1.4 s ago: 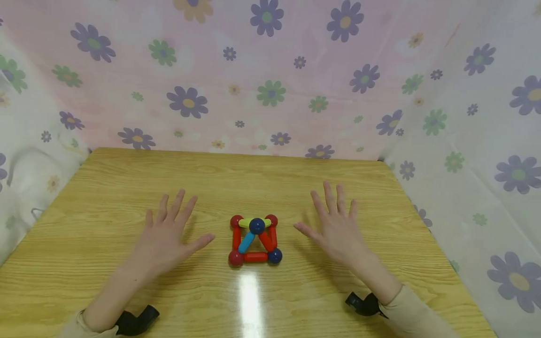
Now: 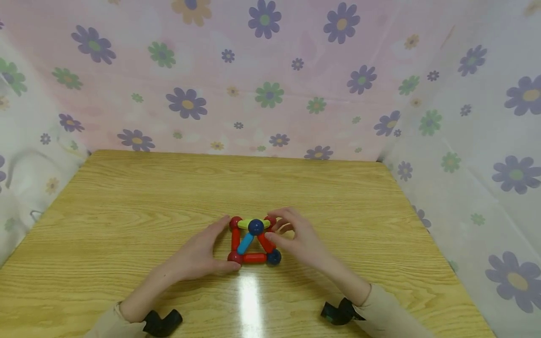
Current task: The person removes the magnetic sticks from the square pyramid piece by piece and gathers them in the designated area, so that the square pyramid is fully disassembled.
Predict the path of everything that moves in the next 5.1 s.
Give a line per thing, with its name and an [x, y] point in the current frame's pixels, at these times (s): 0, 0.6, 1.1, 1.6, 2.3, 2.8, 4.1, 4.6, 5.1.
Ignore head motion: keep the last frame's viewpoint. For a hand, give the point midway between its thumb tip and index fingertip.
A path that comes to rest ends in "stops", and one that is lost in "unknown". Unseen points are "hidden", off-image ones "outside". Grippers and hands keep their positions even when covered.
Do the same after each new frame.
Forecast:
dark blue magnetic ball: [256, 227] [256, 227] [256, 226] [256, 227] [257, 227] [257, 228] [260, 224] [261, 221] [264, 218]
right hand: [270, 228] [260, 228] [254, 231] [254, 233] [254, 233] [254, 233] [256, 228] [259, 224] [262, 219]

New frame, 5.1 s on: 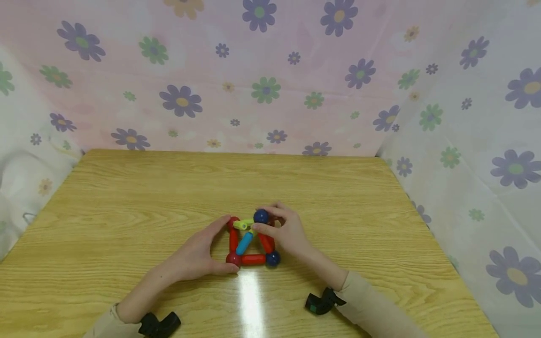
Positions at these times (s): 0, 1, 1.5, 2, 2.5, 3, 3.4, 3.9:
dark blue magnetic ball: [261, 217] [270, 185] [272, 174] [275, 168] stops
right hand: [259, 218] [272, 185] [275, 174] [278, 168] stops

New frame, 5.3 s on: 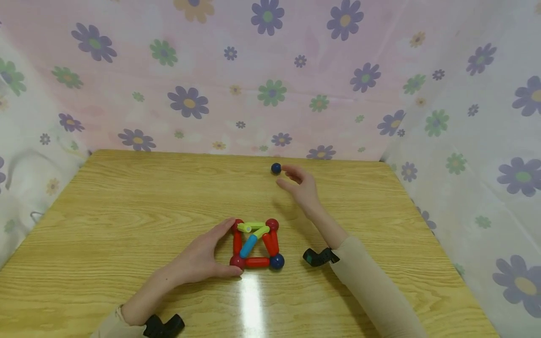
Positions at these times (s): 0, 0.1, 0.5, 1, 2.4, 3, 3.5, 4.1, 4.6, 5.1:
red magnetic stick: [269, 244] [269, 244] [269, 244] [269, 244] [267, 241] [270, 242] [275, 240] [284, 240] [288, 244] [289, 245]
right hand: [285, 173] [285, 176] [281, 194] [277, 216] [269, 242] [270, 246] [276, 245] [283, 246] [282, 254] [282, 255]

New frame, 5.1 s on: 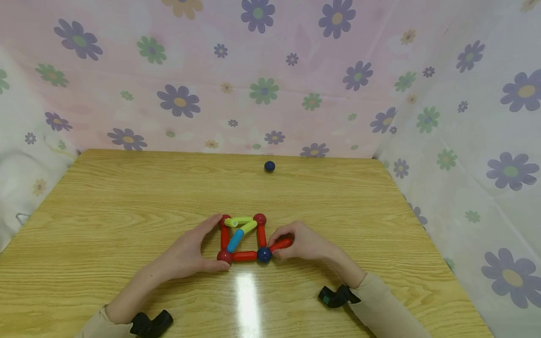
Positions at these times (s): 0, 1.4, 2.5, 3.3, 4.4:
red magnetic stick: [282, 244] [283, 240] [287, 219] [296, 184] [290, 178]
right hand: [276, 254] [278, 250] [283, 220] [299, 183] [297, 176]

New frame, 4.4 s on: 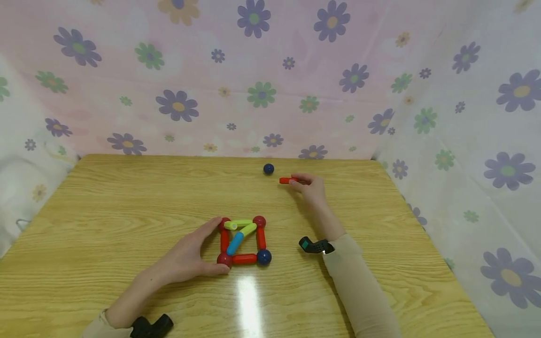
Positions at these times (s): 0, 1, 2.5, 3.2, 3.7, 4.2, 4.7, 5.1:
right hand: [296, 178] [296, 182] [294, 170] [264, 203] [259, 219] [256, 225] [253, 228] [251, 233]

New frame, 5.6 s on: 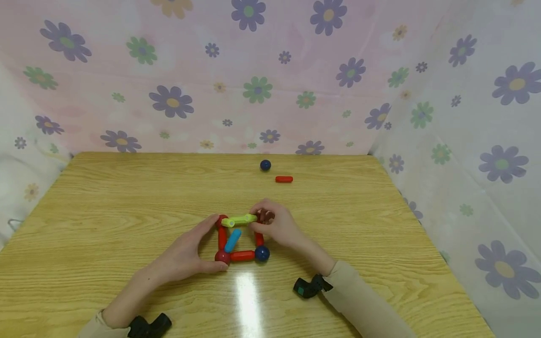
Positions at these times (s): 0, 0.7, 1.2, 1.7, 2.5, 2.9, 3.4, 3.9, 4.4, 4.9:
yellow-green magnetic stick: [249, 219] [271, 212] [273, 214] [273, 215] [284, 209] [286, 212] [287, 211] [285, 206] [289, 197] [288, 194]
right hand: [254, 221] [268, 216] [268, 219] [269, 220] [272, 210] [279, 209] [285, 211] [281, 200] [285, 193] [289, 192]

